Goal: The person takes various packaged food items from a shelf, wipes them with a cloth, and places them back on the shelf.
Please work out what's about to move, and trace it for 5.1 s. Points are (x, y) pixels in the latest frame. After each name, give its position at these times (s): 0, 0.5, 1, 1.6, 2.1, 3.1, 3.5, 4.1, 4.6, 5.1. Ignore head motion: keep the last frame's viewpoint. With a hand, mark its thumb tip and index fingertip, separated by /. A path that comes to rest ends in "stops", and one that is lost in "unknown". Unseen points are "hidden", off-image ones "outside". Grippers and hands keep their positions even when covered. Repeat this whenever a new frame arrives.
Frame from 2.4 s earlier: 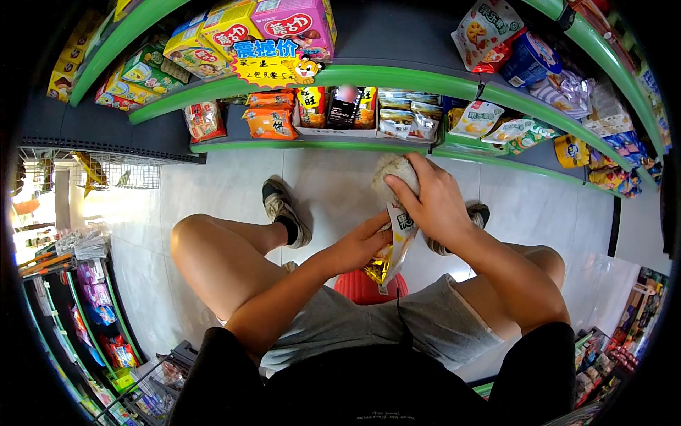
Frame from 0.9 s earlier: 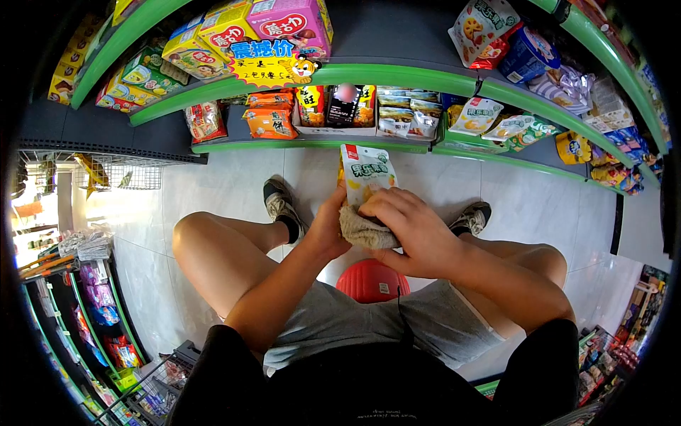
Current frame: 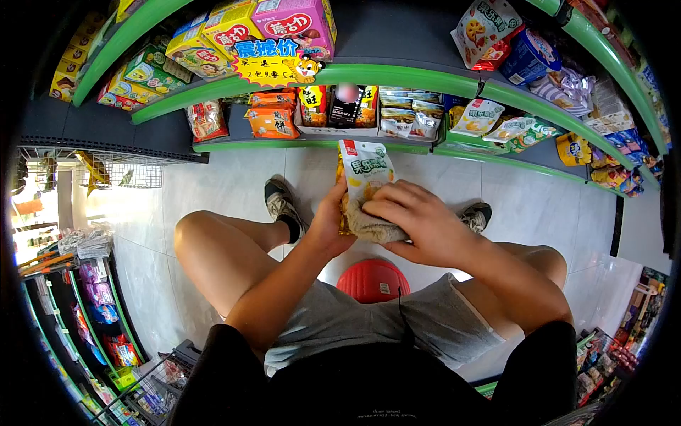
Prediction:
grey cleaning cloth: (372, 224) (400, 184) (395, 175) (424, 203) (425, 213) (393, 166) (374, 195) (362, 249) (383, 207) (388, 202)
white and yellow pineapple snack pouch: (366, 179) (371, 189) (402, 244) (379, 203) (384, 200) (391, 212) (382, 219) (370, 189) (378, 186) (393, 231)
left hand: (345, 174)/(376, 172) (346, 176)/(372, 172) (394, 221)/(406, 217) (359, 190)/(384, 189) (357, 186)/(378, 184) (364, 182)/(392, 189) (363, 185)/(389, 192) (346, 172)/(380, 178) (355, 170)/(385, 175) (374, 196)/(397, 201)
right hand: (387, 244)/(369, 208) (407, 203)/(407, 164) (394, 184)/(404, 156) (416, 163)/(410, 160) (406, 166)/(405, 159) (395, 185)/(401, 153) (382, 215)/(376, 184) (378, 268)/(359, 239) (395, 233)/(390, 196) (384, 216)/(393, 181)

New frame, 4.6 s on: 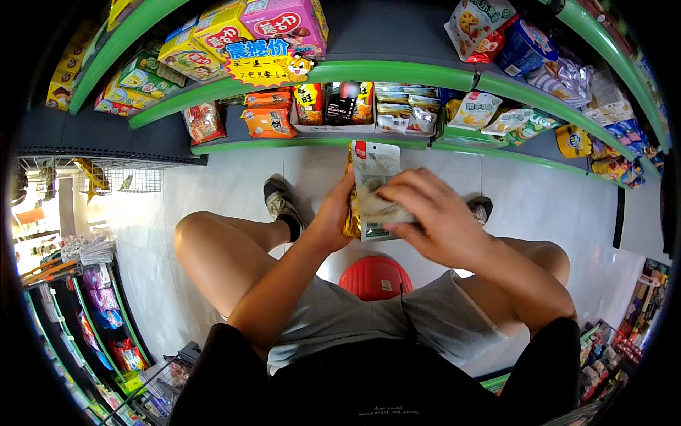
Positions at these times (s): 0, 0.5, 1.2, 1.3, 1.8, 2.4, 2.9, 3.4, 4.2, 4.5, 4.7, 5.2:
grey cleaning cloth: (379, 204) (384, 199) (391, 163) (395, 151) (389, 178) (379, 190) (402, 158) (387, 178) (367, 248) (392, 238) (415, 231) (412, 228)
white and yellow pineapple snack pouch: (375, 183) (391, 228) (400, 239) (400, 237) (391, 226) (398, 250) (398, 226) (388, 220) (368, 185) (358, 180) (365, 187) (381, 189)
left hand: (351, 167)/(382, 172) (371, 193)/(395, 198) (386, 211)/(404, 214) (385, 212)/(402, 215) (369, 189)/(395, 199) (392, 217)/(407, 224) (378, 197)/(399, 207) (362, 187)/(388, 193) (347, 168)/(381, 167) (338, 161)/(370, 157) (353, 174)/(367, 164) (376, 184)/(370, 154)
right hand: (392, 230)/(385, 193) (381, 213)/(389, 178) (389, 171)/(400, 147) (394, 160)/(407, 135) (387, 192)/(394, 158) (378, 208)/(382, 173) (399, 176)/(409, 143) (390, 197)/(394, 163) (376, 263)/(363, 236) (397, 240)/(387, 220) (401, 191)/(403, 196) (393, 208)/(408, 203)

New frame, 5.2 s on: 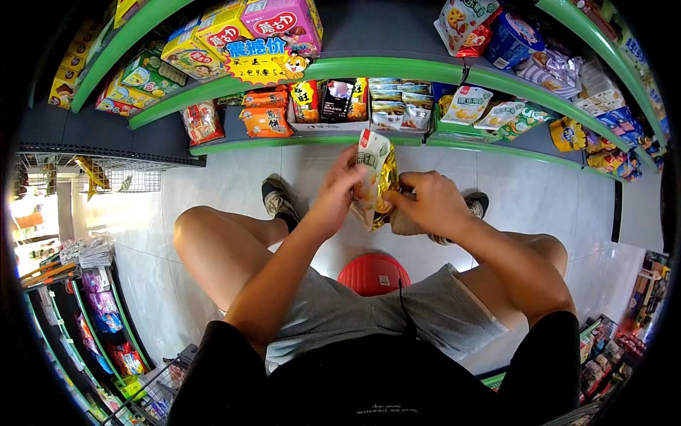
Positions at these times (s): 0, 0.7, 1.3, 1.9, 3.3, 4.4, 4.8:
grey cleaning cloth: (406, 217) (434, 214) (435, 115) (402, 59) (398, 41) (484, 133) (495, 144)
white and yellow pineapple snack pouch: (376, 179) (370, 161) (401, 55) (379, 5) outside outside outside
left hand: (370, 173)/(364, 147) (351, 160)/(351, 156) (372, 70)/(370, 62) (357, 31)/(353, 1) (359, 10)/outside (332, 73)/(345, 77) (359, 134)/(371, 143)
right hand: (388, 197)/(403, 193) (401, 179)/(400, 173) (421, 82)/(439, 46) (391, 31)/(409, 12) (385, 2)/outside (458, 100)/(456, 105) (487, 120)/(499, 95)

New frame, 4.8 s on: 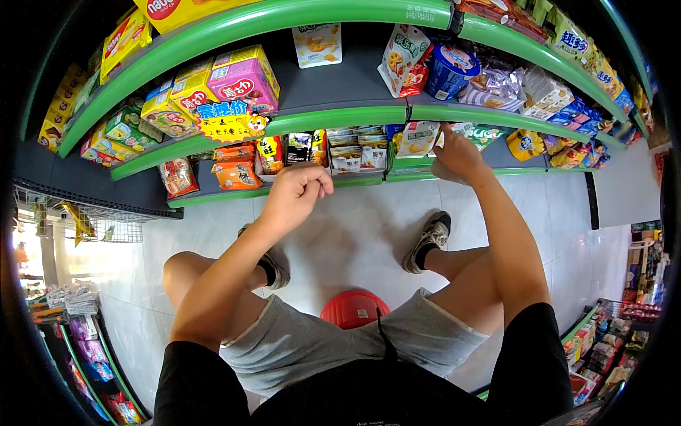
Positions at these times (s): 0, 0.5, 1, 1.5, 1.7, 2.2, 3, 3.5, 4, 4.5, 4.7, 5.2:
grey cleaning cloth: (447, 170) (429, 162) (404, 191) (377, 183) (360, 140) (352, 112) (354, 102) (355, 102) (359, 105) (452, 170) (490, 178) (473, 162)
white and yellow pineapple snack pouch: (418, 138) (406, 152) (361, 188) (351, 131) (325, 81) (321, 58) (322, 55) (321, 55) (319, 53) (317, 47) stops
white and yellow pineapple snack pouch: (461, 130) (461, 130) (461, 130) (461, 130) (461, 130) (461, 130) (461, 130) (461, 130) (461, 130) (461, 130) (461, 130) (445, 146)
left hand: (314, 183)/(325, 189) (340, 207)/(348, 183) (360, 218)/(345, 177) (343, 162)/(323, 112) (330, 115)/(300, 76) (321, 80)/(305, 63) (319, 74)/(308, 51) (319, 73)/(308, 51) (320, 78)/(286, 49) (342, 186)/(349, 172) (345, 216)/(352, 206) (354, 217)/(361, 206)
right hand: (437, 149)/(445, 124) (426, 145)/(429, 142) (395, 168)/(399, 164) (362, 161)/(370, 151) (352, 112)/(355, 102) (340, 81)/(349, 83) (332, 70)/(335, 51) (332, 70)/(335, 55) (337, 71)/(357, 49) (433, 141)/(429, 136) (478, 159)/(482, 140) (464, 139)/(467, 127)

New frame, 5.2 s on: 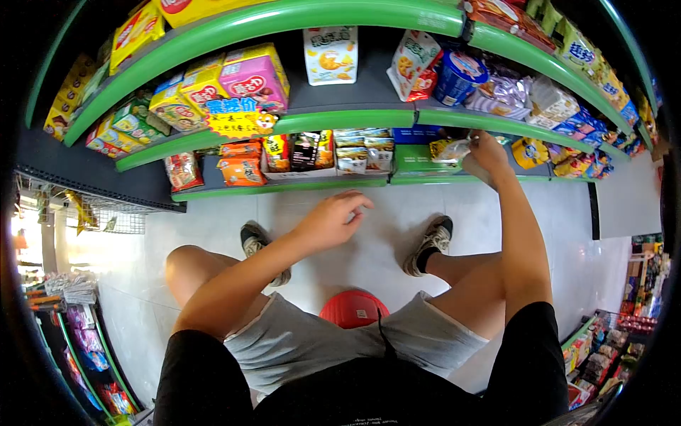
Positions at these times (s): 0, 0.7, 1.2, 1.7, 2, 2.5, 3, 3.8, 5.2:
grey cleaning cloth: (478, 168) (409, 174) (384, 169) (353, 128) (361, 127) (367, 121) (364, 109) (395, 94) (368, 128)
white and yellow pineapple snack pouch: (451, 151) (353, 164) (335, 96) (325, 62) (326, 60) (330, 59) (330, 54) (321, 52) (321, 52)
white and red strawberry snack pouch: (415, 65) (415, 65) (415, 65) (415, 65) (415, 65) (415, 65) (415, 65) (409, 50) (336, 91)
left hand: (359, 218)/(366, 207) (357, 187)/(340, 150) (330, 125)/(320, 111) (324, 87)/(312, 65) (322, 85)/(302, 62) (327, 84)/(316, 59) (326, 75)/(312, 48) (323, 92)/(292, 68) (325, 118)/(308, 84)
right hand: (470, 145)/(473, 134) (388, 145)/(399, 140) (358, 127)/(367, 108) (344, 88)/(355, 67) (346, 89)/(359, 77) (345, 88)/(350, 72) (343, 76)/(347, 66) (400, 54)/(421, 51) (371, 80)/(373, 77)

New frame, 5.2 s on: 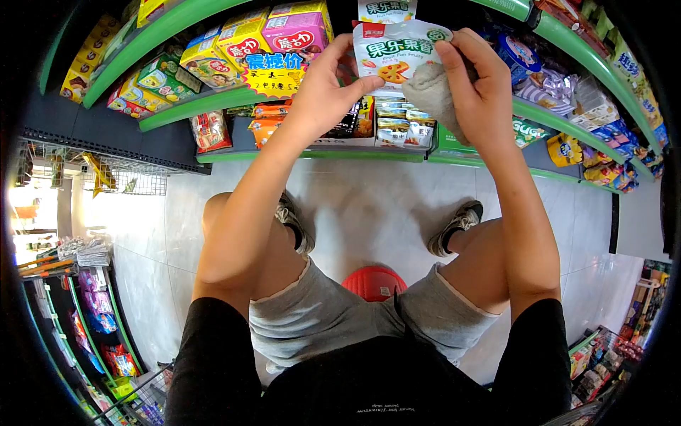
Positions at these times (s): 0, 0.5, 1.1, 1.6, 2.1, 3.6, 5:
grey cleaning cloth: (434, 96) (424, 102) (417, 101) (416, 101) (413, 105) (413, 198) (424, 196)
white and red strawberry snack pouch: (396, 55) (397, 40) (387, 31) (390, 37) stops
left hand: (381, 82)/(364, 44) (374, 54)/(364, 25) (373, 57)/(363, 31) (371, 63)/(358, 27) (374, 59)/(359, 24) (410, 189)/(402, 168) (396, 175)/(415, 181)
right hand: (442, 47)/(443, 45) (419, 59)/(424, 51) (407, 62)/(414, 51) (409, 67)/(420, 46) (399, 64)/(409, 38) (411, 222)/(412, 186) (433, 187)/(431, 169)

